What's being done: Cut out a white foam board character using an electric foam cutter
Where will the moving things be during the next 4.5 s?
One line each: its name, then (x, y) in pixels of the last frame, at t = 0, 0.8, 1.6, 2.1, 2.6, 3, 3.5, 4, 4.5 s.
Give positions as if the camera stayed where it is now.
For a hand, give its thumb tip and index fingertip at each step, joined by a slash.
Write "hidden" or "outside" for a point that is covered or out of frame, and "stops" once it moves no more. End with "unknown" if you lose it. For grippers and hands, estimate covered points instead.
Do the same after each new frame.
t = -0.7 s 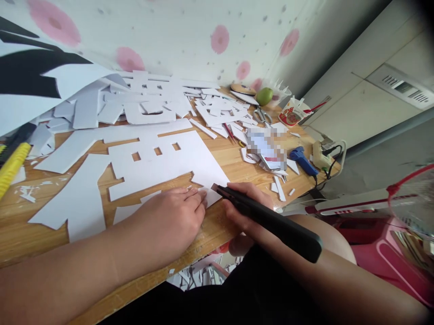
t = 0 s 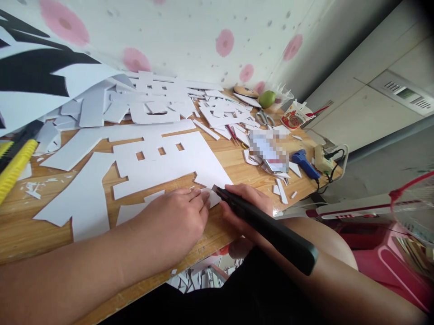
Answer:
black utility knife: (267, 227) (266, 242) (262, 259) (252, 266) (273, 242) (272, 220) (266, 227) (264, 225) (261, 232)
left hand: (206, 216)/(209, 206) (203, 213)/(208, 203) (202, 212)/(208, 205) (199, 212)/(208, 203) (195, 207)/(204, 209) (198, 213)/(204, 208) (202, 209)/(208, 207) (202, 206)/(208, 206) (201, 210)/(208, 204)
right hand: (223, 203)/(224, 194) (224, 212)/(224, 206) (223, 223)/(226, 222) (223, 233)/(225, 232) (236, 220)/(236, 208) (236, 203)/(237, 190) (225, 203)/(225, 192) (224, 204)/(223, 192) (225, 209)/(222, 199)

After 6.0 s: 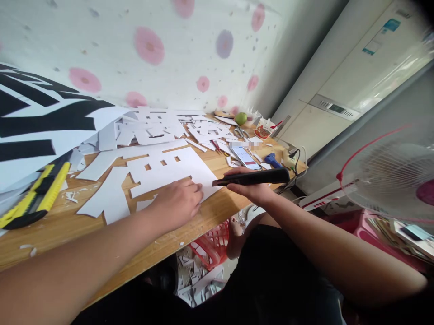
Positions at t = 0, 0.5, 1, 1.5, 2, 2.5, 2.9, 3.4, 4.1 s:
black utility knife: (254, 178) (248, 174) (249, 175) (250, 182) (250, 180) (249, 182) (255, 185) (257, 187) (249, 188)
white foam board character: (157, 177) (165, 170) (167, 168) (166, 169) (166, 170) (167, 170) (167, 172) (169, 169) (163, 172)
left hand: (199, 202)/(200, 203) (197, 196)/(202, 197) (195, 193)/(202, 194) (199, 190)/(202, 194) (198, 193)/(207, 194) (199, 194)/(208, 193) (192, 199)/(206, 195) (189, 199)/(206, 196) (185, 197)/(205, 197)
right hand: (226, 186)/(224, 178) (220, 186)/(215, 179) (218, 186)/(215, 179) (218, 192)/(215, 181) (218, 190)/(214, 182) (217, 191)/(212, 183) (226, 196)/(219, 187) (231, 194)/(223, 188) (230, 195)/(225, 188)

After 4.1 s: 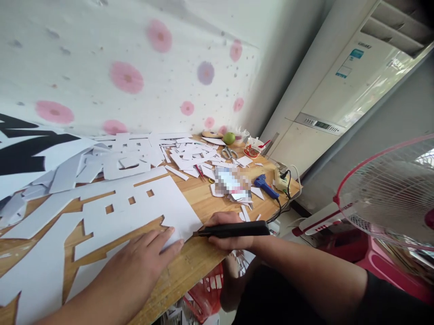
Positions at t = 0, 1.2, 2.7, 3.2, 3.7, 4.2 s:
black utility knife: (233, 230) (227, 227) (232, 212) (210, 232) (229, 211) (200, 237)
white foam board character: (125, 220) (114, 214) (130, 206) (121, 196) (118, 201) (123, 200)
left hand: (151, 252)/(180, 245) (150, 246)/(168, 226) (158, 246)/(163, 231) (148, 240)/(157, 226) (151, 245)/(156, 233) (148, 247)/(152, 238)
right hand: (210, 242)/(205, 231) (185, 225)/(205, 195) (205, 204)/(221, 183) (208, 229)/(211, 205) (212, 210)/(220, 179) (184, 267)/(189, 246)

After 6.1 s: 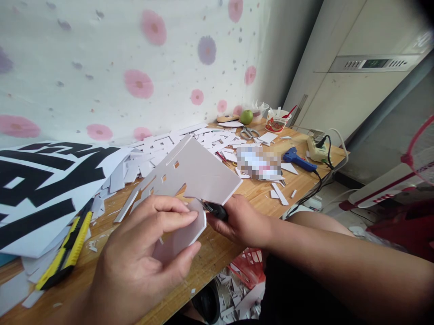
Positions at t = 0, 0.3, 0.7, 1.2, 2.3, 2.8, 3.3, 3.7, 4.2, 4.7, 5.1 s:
black utility knife: (216, 210) (215, 208) (214, 205) (229, 205) (230, 225) (216, 225) (215, 225) (218, 218) (216, 225) stops
white foam board character: (167, 188) (165, 191) (162, 189) (154, 185) (163, 187) (163, 188) stops
left hand: (185, 233)/(196, 221) (188, 231)/(199, 221) (190, 226)/(198, 219) (187, 220)/(193, 211) (188, 224)/(195, 216) (186, 225)/(195, 217) (189, 227)/(195, 217) (188, 228)/(195, 219) (190, 229)/(197, 219) (186, 233)/(195, 225) (187, 231)/(197, 223)
right hand: (204, 221)/(200, 211) (210, 214)/(205, 205) (213, 210)/(207, 202) (214, 213)/(217, 209) (221, 239)/(222, 236) (203, 248)/(205, 223) (203, 251)/(209, 223) (207, 237)/(212, 215) (203, 254)/(214, 230) (205, 251)/(213, 225) (206, 259)/(214, 229)

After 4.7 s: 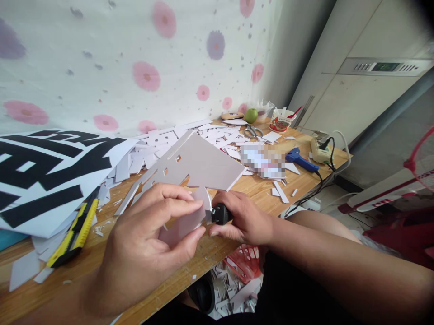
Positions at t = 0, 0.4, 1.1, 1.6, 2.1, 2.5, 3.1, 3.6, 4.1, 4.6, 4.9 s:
black utility knife: (220, 214) (223, 215) (220, 215) (225, 211) (225, 208) (220, 222) (223, 221) (222, 220) (225, 209) (252, 238) (263, 196)
white foam board character: (170, 179) (169, 179) (171, 179) (171, 180) (174, 182) (172, 181) (174, 182) (174, 183) (175, 183) (175, 192) (176, 197)
left hand: (191, 220)/(201, 212) (193, 218)/(203, 211) (192, 222)/(201, 212) (194, 222)/(202, 215) (194, 225)/(202, 219) (194, 222)/(203, 217) (195, 224)/(203, 220) (195, 224)/(204, 222) (193, 224)/(204, 222) (201, 225)/(216, 221) (204, 229)/(224, 224)
right hand: (209, 237)/(216, 215) (210, 245)/(217, 219) (209, 244)/(217, 218) (215, 239)/(220, 217) (218, 231)/(211, 208) (210, 252)/(215, 226) (212, 249)/(213, 221) (212, 250)/(215, 224) (214, 234)/(211, 209) (240, 256)/(242, 234) (254, 206)/(256, 199)

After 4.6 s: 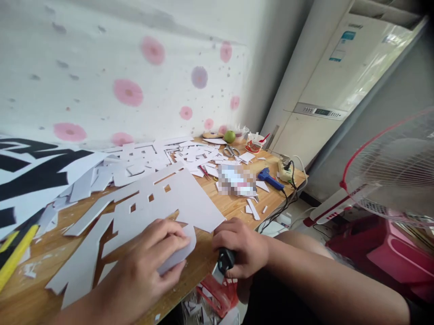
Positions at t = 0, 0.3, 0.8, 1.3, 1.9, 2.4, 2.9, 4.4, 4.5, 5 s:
black utility knife: (224, 261) (237, 216) (237, 205) (227, 202) (220, 220) (229, 209) (261, 187) (214, 199) stops
white foam board character: (146, 215) (147, 221) (143, 218) (143, 217) (133, 205) (142, 215) (140, 218) stops
left hand: (172, 251)/(188, 246) (175, 255)/(197, 248) (168, 258)/(186, 251) (175, 254)/(187, 239) (159, 236)/(173, 221) (168, 254)/(183, 242) (171, 265)/(184, 249) (192, 289)/(194, 243) stops
right hand: (211, 284)/(214, 258) (228, 226)/(230, 219) (229, 199)/(227, 179) (216, 188)/(218, 166) (203, 206)/(206, 187) (217, 194)/(211, 186) (238, 197)/(234, 189) (196, 213)/(199, 215) (194, 215)/(199, 216) (192, 218)/(198, 218)

